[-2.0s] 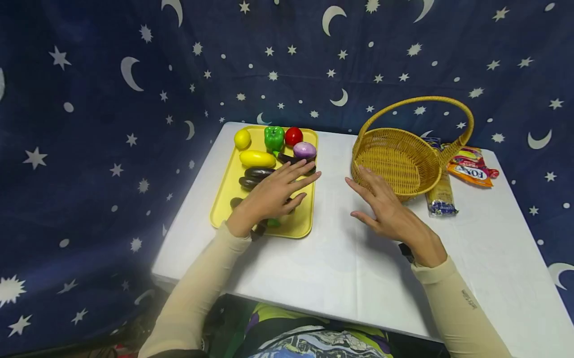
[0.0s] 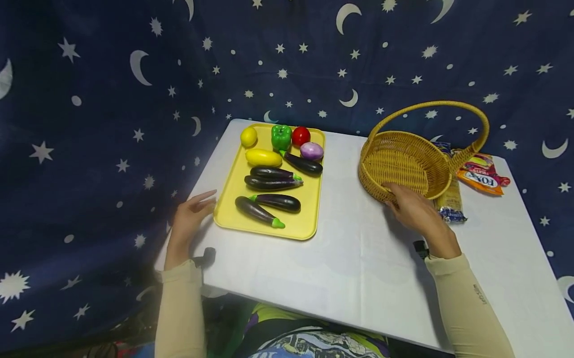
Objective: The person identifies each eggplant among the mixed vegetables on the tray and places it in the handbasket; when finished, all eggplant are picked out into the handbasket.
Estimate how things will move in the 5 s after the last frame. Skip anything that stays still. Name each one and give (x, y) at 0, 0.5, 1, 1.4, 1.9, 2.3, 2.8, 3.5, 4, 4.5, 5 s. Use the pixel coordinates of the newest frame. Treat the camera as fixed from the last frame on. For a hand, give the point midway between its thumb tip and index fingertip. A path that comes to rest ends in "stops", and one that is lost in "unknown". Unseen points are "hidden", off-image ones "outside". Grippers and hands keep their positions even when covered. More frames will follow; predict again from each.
wicker basket with handle: (406, 167) (406, 165) (403, 168) (401, 171) (395, 177) (393, 180) stops
right hand: (389, 194) (391, 194) (389, 196) (386, 201) (380, 208) (379, 212) (379, 213) (366, 201) (281, 214) (266, 216) (267, 218)

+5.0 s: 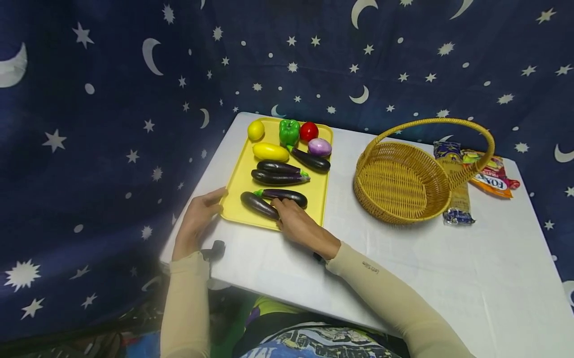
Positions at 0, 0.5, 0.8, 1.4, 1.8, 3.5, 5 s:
dark purple eggplant with green stem: (263, 207) (270, 202) (287, 199) (366, 193) (415, 172) (389, 168) (388, 169)
right hand: (275, 214) (287, 209) (304, 205) (392, 201) (441, 178) (405, 166) (396, 165)

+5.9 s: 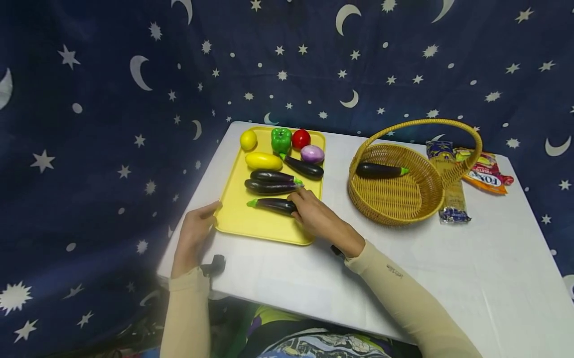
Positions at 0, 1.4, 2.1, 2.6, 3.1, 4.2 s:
dark purple eggplant with green stem: (276, 205) (277, 201) (284, 204) (298, 201) (321, 200) (401, 177)
right hand: (291, 207) (290, 203) (299, 204) (310, 199) (333, 199) (419, 176)

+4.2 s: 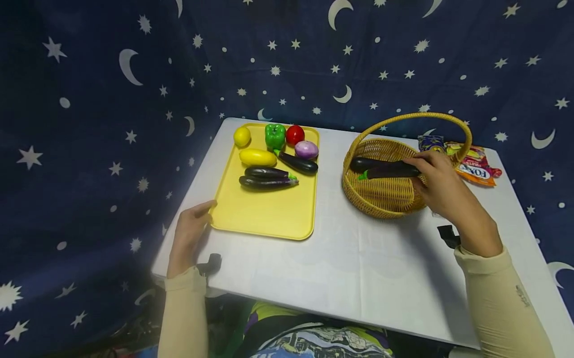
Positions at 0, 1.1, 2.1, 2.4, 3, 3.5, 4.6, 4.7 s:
dark purple eggplant with green stem: (394, 171) (373, 169) (372, 175) (373, 175) (374, 175) (376, 174) (376, 188) (376, 188)
right hand: (412, 170) (395, 170) (397, 176) (397, 176) (398, 176) (396, 176) (380, 153) (375, 153)

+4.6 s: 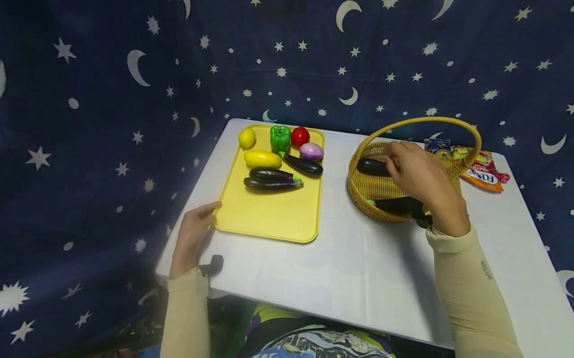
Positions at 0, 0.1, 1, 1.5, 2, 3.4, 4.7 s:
dark purple eggplant with green stem: (303, 165) (303, 165) (303, 165) (299, 164) (299, 164) (312, 172) (371, 183)
right hand: (387, 156) (381, 156) (311, 175) (310, 168) (308, 166) (320, 171) (388, 183)

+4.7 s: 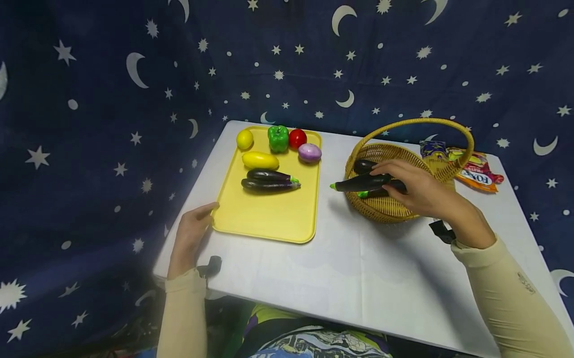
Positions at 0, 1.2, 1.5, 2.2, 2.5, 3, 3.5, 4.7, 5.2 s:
dark purple eggplant with green stem: (365, 183) (382, 168) (383, 171) (380, 175) (378, 176) (380, 182) stops
right hand: (382, 183) (395, 164) (400, 169) (398, 170) (397, 171) (397, 177) (397, 178) (400, 178) (388, 167)

